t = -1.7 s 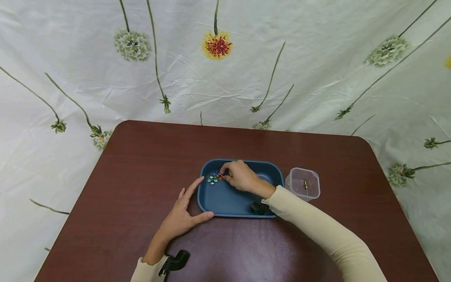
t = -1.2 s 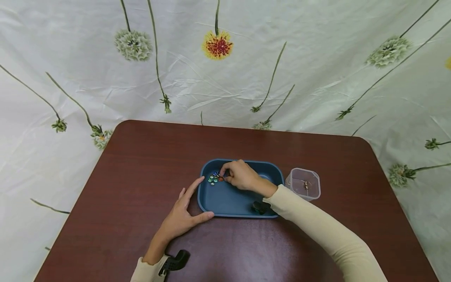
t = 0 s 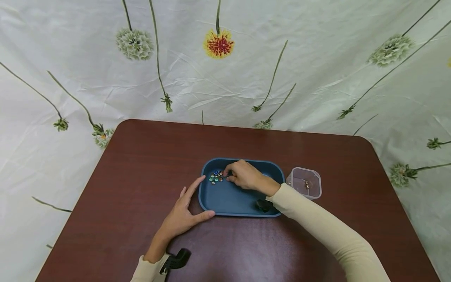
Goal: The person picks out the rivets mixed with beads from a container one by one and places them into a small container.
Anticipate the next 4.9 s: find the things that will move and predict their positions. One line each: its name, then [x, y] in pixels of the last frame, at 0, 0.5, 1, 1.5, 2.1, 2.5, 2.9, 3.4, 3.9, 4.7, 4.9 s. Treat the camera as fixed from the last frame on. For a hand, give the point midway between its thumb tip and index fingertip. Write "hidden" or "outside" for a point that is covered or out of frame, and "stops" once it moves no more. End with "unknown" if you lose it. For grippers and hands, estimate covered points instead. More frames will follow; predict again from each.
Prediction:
small metal rivet: hidden hidden [226, 178] [226, 179] [225, 176] [234, 176] [250, 171] [267, 171] [287, 171] [304, 175] [304, 175]
right hand: [215, 177] [215, 179] [216, 178] [216, 178] [216, 177] [226, 176] [242, 170] [259, 170] [278, 171] [295, 176] [295, 175]

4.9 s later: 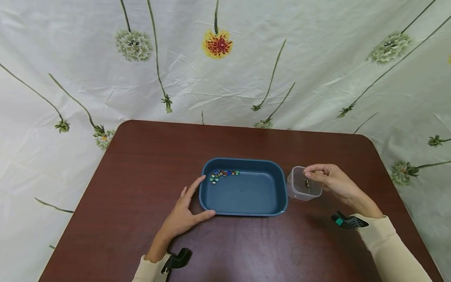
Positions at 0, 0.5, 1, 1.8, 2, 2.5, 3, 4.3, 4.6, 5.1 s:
right hand: [295, 174] [296, 174] [289, 175] [266, 172] [258, 173] [237, 175] [220, 178] [213, 178] stops

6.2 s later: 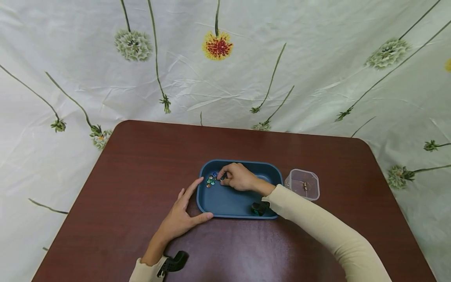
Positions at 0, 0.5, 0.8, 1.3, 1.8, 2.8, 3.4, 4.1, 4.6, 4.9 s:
small metal rivet: [221, 180] [222, 181] [224, 177] [230, 173] [246, 170] [267, 170] [283, 168] [299, 174] stops
right hand: [210, 181] [212, 181] [215, 177] [222, 172] [237, 170] [258, 170] [273, 168] [290, 176] stops

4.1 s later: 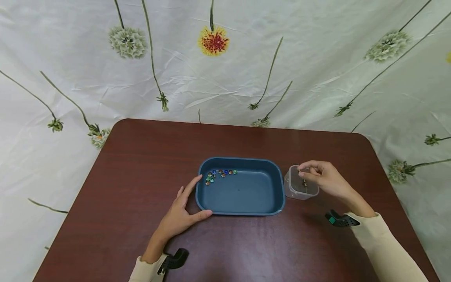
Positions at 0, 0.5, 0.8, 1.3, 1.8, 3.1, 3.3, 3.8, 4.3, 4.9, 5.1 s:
right hand: [289, 173] [290, 173] [290, 173] [291, 173] [291, 174] [290, 174] [290, 173] [282, 173] [276, 173] [268, 173] [264, 173]

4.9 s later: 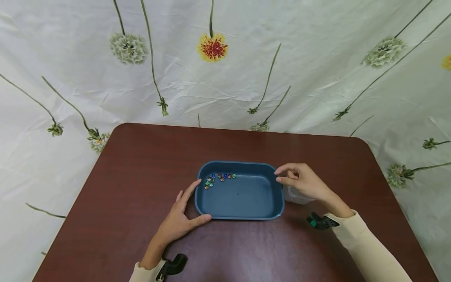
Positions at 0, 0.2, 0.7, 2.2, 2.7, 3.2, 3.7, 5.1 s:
right hand: [267, 177] [263, 177] [249, 178] [209, 181] [204, 179] [204, 180] [205, 180] [208, 180]

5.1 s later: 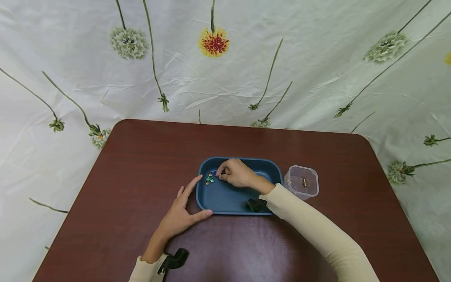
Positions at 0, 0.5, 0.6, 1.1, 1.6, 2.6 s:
small metal rivet: [218, 176] [224, 174] [225, 174] [239, 171] [260, 168] [299, 174]
right hand: [209, 176] [215, 174] [216, 174] [230, 171] [251, 168] [289, 175]

